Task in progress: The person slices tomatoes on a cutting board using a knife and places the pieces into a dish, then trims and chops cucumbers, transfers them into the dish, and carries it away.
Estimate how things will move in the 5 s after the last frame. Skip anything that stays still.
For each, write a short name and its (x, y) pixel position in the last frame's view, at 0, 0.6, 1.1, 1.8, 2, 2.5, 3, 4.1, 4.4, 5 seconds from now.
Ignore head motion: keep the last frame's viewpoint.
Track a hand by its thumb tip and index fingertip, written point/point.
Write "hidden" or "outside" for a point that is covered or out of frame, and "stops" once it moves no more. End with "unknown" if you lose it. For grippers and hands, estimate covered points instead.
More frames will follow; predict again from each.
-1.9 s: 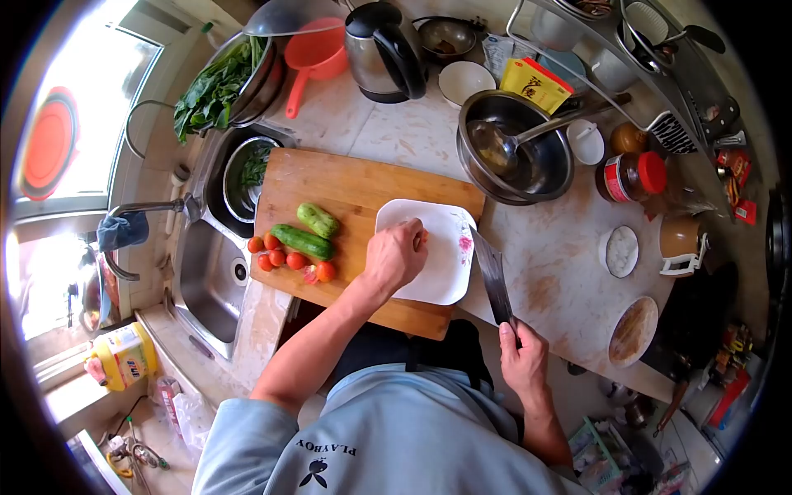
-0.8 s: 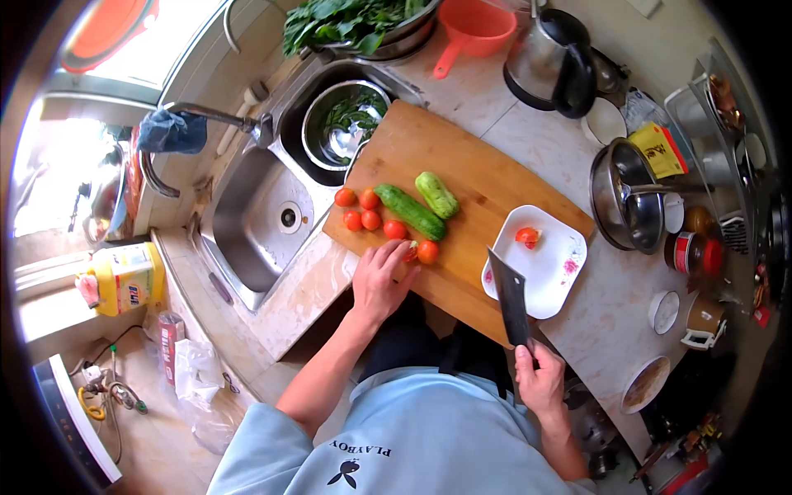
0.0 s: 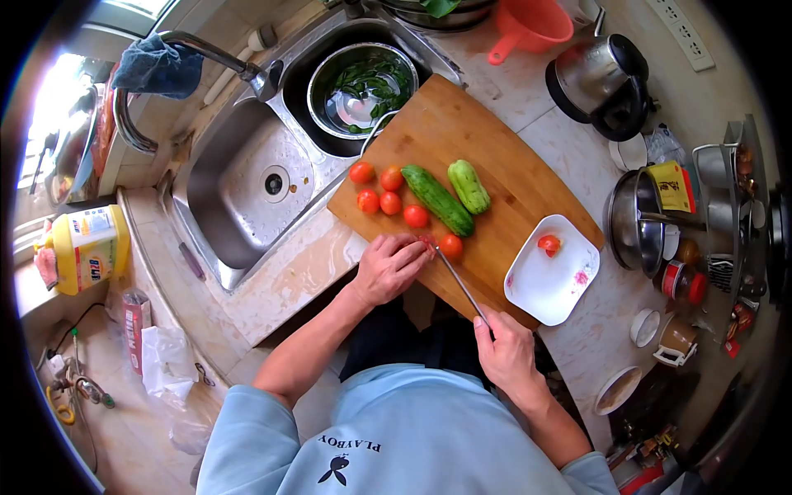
steel cleaver: (459, 282) (442, 275) (476, 302) (556, 310) (571, 311) (546, 308) (502, 312) (480, 300) (482, 298) (468, 291)
tomato half: (428, 244) (428, 250) (450, 262) (488, 283) (504, 276) (537, 260) stops
small orange-red tomato: (452, 246) (452, 246) (452, 246) (452, 246) (452, 246) (469, 248) (464, 272) (465, 272) (465, 272) (469, 266)
left hand: (421, 264)/(428, 254) (422, 274)/(428, 263) (428, 271)/(436, 243) (503, 290)/(510, 278) (546, 269)/(557, 257) (464, 271)/(476, 256) (460, 289)/(468, 279) (454, 289)/(460, 279) (448, 292)/(458, 282) (445, 289)/(455, 279)
right hand: (476, 321)/(479, 307) (468, 318)/(471, 305) (503, 347)/(503, 333) (548, 355)/(543, 360) (561, 353)/(552, 364) (547, 355)/(541, 355) (514, 347)/(516, 335) (506, 334)/(514, 337) (504, 333)/(511, 336) (494, 326)/(502, 326)

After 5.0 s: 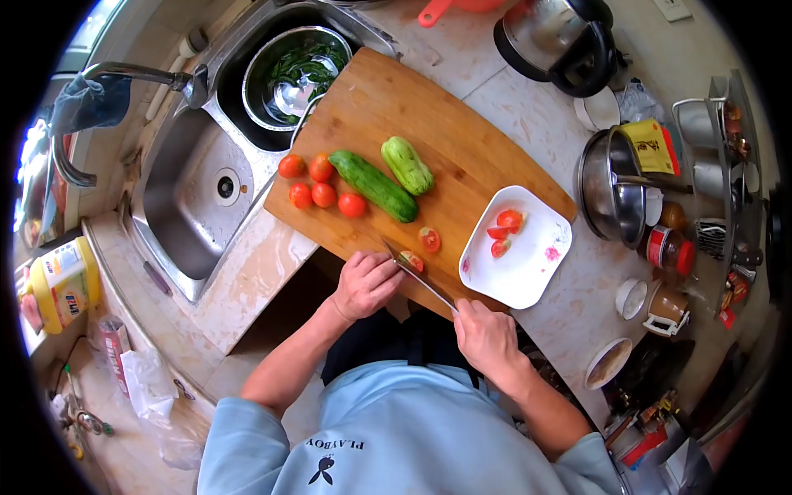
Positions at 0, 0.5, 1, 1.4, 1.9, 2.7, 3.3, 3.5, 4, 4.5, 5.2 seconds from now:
steel cleaver: (421, 280) (470, 311) (499, 301) (542, 300) (513, 303) (435, 300) (461, 312) (490, 301) (541, 294) (510, 294) (426, 277)
small orange-red tomato: (418, 252) (422, 252) (426, 246) (437, 239) (425, 249) (409, 261) (421, 265) (428, 271) (490, 260) (483, 250) (483, 250)
small red tomato: (353, 204) (353, 204) (353, 204) (353, 204) (353, 204) (353, 204) (353, 204) (353, 204) (353, 204) (356, 204) (381, 262)
left hand: (396, 280)/(403, 270) (418, 277)/(419, 250) (420, 266)/(425, 254) (496, 253)/(510, 237) (415, 274)/(434, 253) (394, 280)/(403, 270) (409, 277)/(418, 249) (421, 281)/(430, 255) (481, 272)/(497, 255) (361, 224)/(354, 196) (388, 271)/(375, 252)
right hand: (454, 316)/(463, 315) (500, 355)/(501, 344) (518, 350)/(518, 345) (542, 347)/(539, 352) (518, 351)/(518, 350) (465, 337)/(470, 324) (492, 348)/(493, 335) (510, 350)/(510, 340) (538, 342)/(536, 345) (514, 344)/(512, 350) (455, 328)/(454, 311)

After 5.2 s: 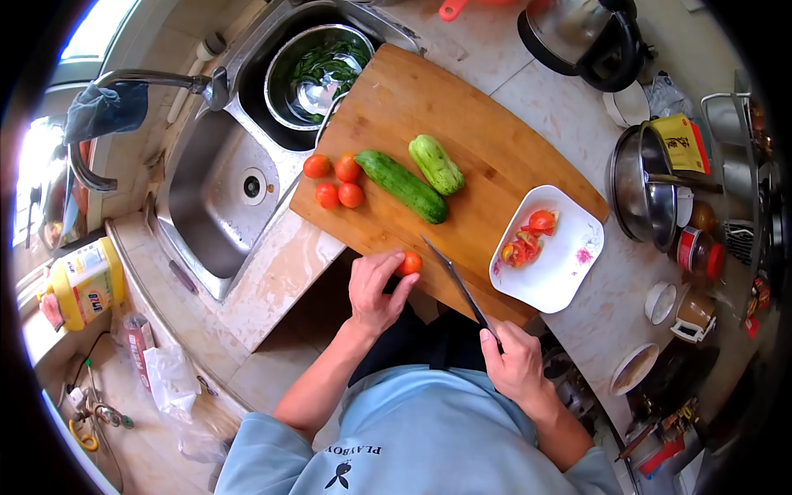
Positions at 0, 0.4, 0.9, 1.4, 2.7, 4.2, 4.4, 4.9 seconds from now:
steel cleaver: (455, 280) (451, 274) (417, 252) (236, 299) (198, 285) (198, 296) (198, 295) (209, 277)
small red tomato: (410, 264) (403, 253) (368, 258) (259, 256) (202, 258) (202, 265) (203, 265) (196, 260)
left hand: (417, 273)/(403, 254) (405, 265)/(396, 245) (374, 272)/(359, 241) (223, 274)/(251, 244) (182, 278)/(195, 254) (183, 280)/(196, 254) (183, 283)/(196, 261) (179, 288)/(189, 264)
right hand: (484, 333)/(483, 315) (480, 328)/(479, 312) (456, 321)/(456, 295) (289, 298)/(259, 273) (226, 273)/(197, 257) (226, 276)/(199, 262) (228, 278)/(199, 262) (241, 276)/(208, 257)

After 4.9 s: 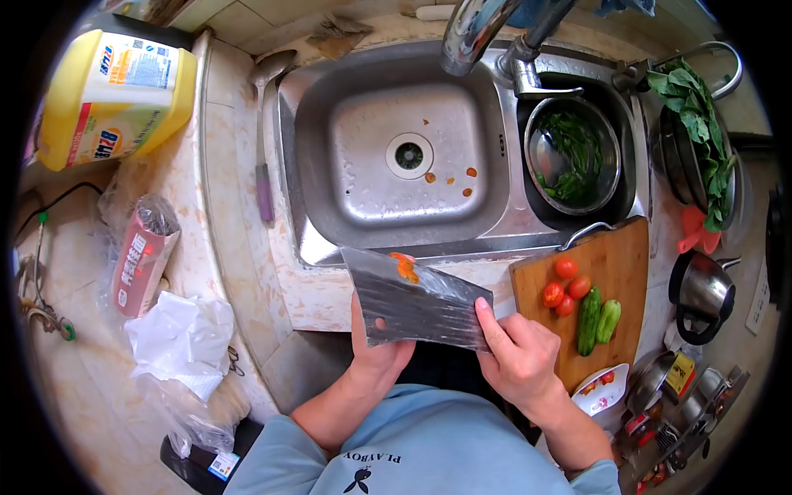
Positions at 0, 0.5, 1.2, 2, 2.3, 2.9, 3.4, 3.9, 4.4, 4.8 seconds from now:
steel cleaver: (417, 301) (407, 314) (402, 311) (394, 317) (396, 307) (390, 314) (390, 314) (444, 252) (472, 270) (567, 341)
small red tomato: (402, 259) (399, 264) (398, 265) (395, 266) (394, 265) (388, 264) (382, 267) (352, 270) (420, 219) (507, 329)
left hand: (369, 293)/(387, 258) (370, 306)/(394, 241) (379, 310)/(381, 255) (382, 288)/(384, 249) (377, 316)/(376, 253) (372, 278)/(377, 249) (364, 315)/(371, 256) (334, 288)/(351, 246) (405, 214)/(411, 194) (509, 339)/(510, 307)
right hand: (483, 339)/(474, 303) (478, 334)/(470, 306) (478, 330)/(468, 300) (473, 334)/(464, 304) (470, 331)/(463, 301) (469, 336)/(459, 309) (465, 333)/(457, 306) (490, 304)/(497, 262) (513, 319)/(510, 288) (558, 396)/(562, 383)

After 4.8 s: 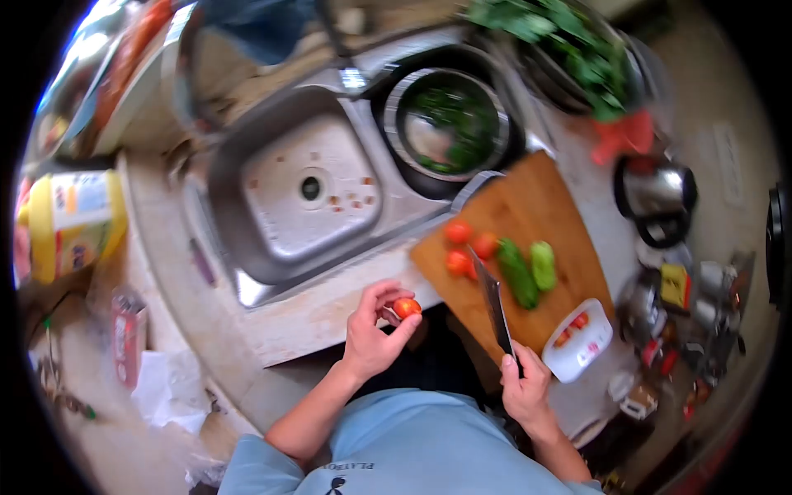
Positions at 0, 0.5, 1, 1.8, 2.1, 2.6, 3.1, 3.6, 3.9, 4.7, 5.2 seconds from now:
steel cleaver: (493, 301) (522, 337) (514, 344) (507, 325) (520, 340) (507, 352) (511, 360) (542, 361) (560, 367) (566, 375) (541, 356)
small red tomato: (406, 308) (514, 321) (513, 319) (513, 316) (503, 321) (508, 318) (513, 321) (520, 320) (534, 333) (553, 333) (553, 333)
left hand: (413, 317)/(401, 287) (504, 323)/(504, 310) (498, 320)/(498, 315) (494, 319)/(500, 314) (479, 326)/(492, 318) (479, 330)/(491, 321) (481, 327)/(496, 321) (501, 332)/(515, 314) (518, 342)/(534, 332) (504, 315)/(503, 297) (510, 337)/(523, 331)
right hand: (504, 359)/(505, 344) (531, 383)/(530, 371) (524, 384)/(527, 370) (521, 365)/(523, 354) (531, 378)/(533, 371) (525, 386)/(530, 374) (528, 389)/(533, 378) (547, 400)/(548, 391) (558, 406)/(558, 398) (559, 410)/(550, 417) (545, 396)/(548, 387)

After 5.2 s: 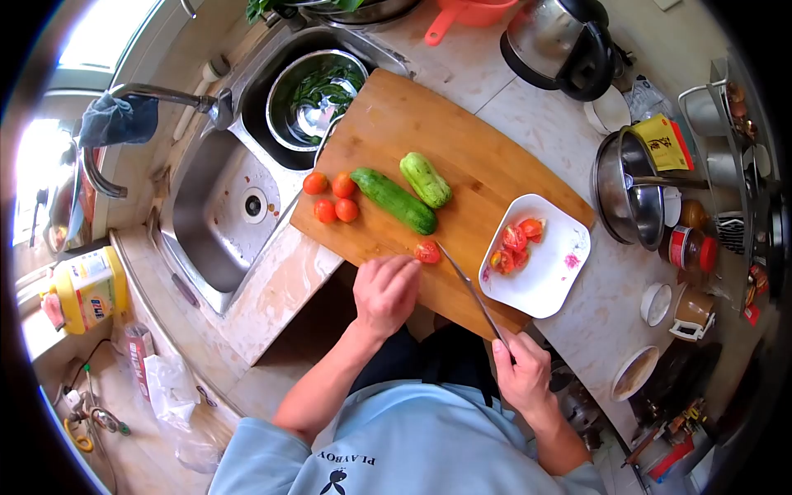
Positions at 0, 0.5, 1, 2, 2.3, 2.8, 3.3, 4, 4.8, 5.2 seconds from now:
steel cleaver: (470, 288) (448, 285) (489, 318) (556, 324) (530, 311) (472, 294) (404, 274) (409, 268) (408, 285) (398, 272)
small red tomato: (428, 252) (425, 249) (462, 242) (530, 230) (529, 219) stops
small red tomato: (346, 210) (346, 210) (346, 210) (346, 210) (346, 210) (381, 243) (385, 251) (390, 251) stops
left hand: (413, 273)/(416, 261) (415, 278)/(423, 258) (422, 271)/(437, 241) (521, 258)/(534, 219) (347, 235)/(333, 218) (385, 257)/(370, 236) (383, 265)/(379, 254) (379, 265)/(374, 256) (379, 269)/(379, 262) (380, 269)/(380, 260)
right hand: (495, 342)/(497, 329) (475, 330)/(482, 311) (515, 360)/(517, 347) (550, 373)/(546, 380) (533, 362)/(529, 378) (486, 353)/(484, 345) (436, 327)/(439, 307) (437, 308)/(442, 302) (445, 323)/(449, 310) (434, 309)/(444, 306)

